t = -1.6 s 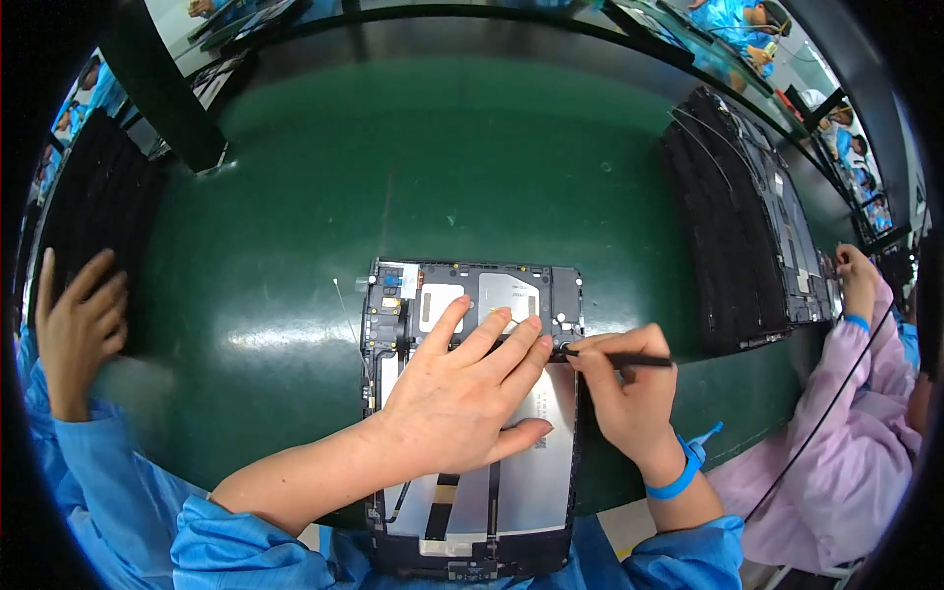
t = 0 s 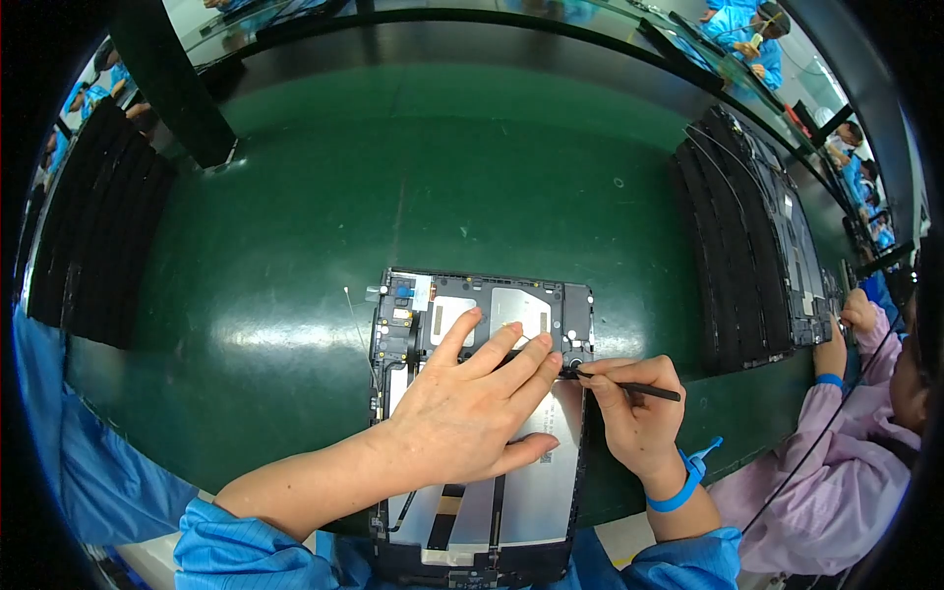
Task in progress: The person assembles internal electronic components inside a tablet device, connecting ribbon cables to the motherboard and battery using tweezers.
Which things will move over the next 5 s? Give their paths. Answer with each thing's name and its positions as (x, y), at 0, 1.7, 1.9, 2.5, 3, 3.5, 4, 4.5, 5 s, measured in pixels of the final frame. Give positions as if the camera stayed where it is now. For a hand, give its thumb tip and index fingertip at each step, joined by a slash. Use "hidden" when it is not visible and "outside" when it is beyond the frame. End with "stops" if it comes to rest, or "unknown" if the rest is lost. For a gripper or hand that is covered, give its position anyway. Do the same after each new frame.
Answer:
black plastic spudger stick: (627, 385) (628, 374) (631, 366) (628, 374) (625, 384) (635, 375) (625, 385) (621, 389) (619, 400)
right hand: (590, 379)/(609, 374) (592, 374)/(606, 372) (601, 362)/(615, 360) (589, 371)/(603, 366) (583, 381)/(600, 373) (592, 386)/(607, 377) (588, 384)/(602, 377) (580, 391)/(595, 385) (575, 397)/(590, 387)

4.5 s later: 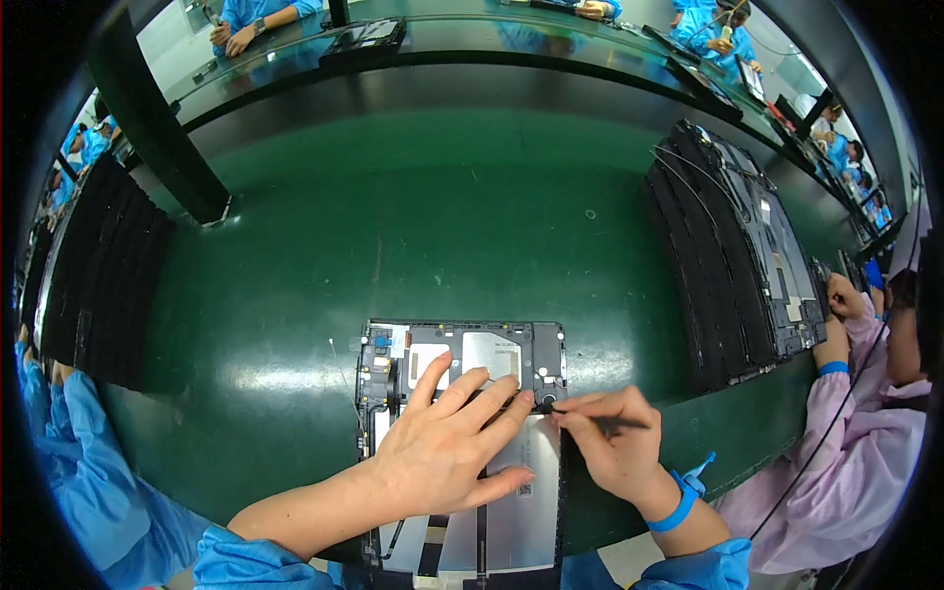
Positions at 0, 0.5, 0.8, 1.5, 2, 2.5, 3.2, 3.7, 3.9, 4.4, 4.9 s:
black plastic spudger stick: (600, 419) (598, 429) (563, 467) (557, 358) (573, 366) (579, 376) (568, 351) (573, 350) (573, 348) (558, 347) (650, 309)
left hand: (525, 478)/(522, 401) (525, 484)/(520, 394) (524, 480)/(526, 392) (504, 431)/(506, 373) (504, 444)/(510, 380) (502, 477)/(520, 410) (505, 469)/(516, 397) (509, 464)/(514, 391) (511, 464)/(516, 391) stops
right hand: (559, 423)/(573, 417) (554, 429)/(568, 419) (541, 449)/(541, 436) (539, 376)/(545, 359) (538, 386)/(548, 385) (546, 396)/(552, 384) (547, 397)/(558, 366) (545, 401)/(563, 371) (539, 397)/(559, 372) (533, 398)/(554, 361) (602, 319)/(597, 328)

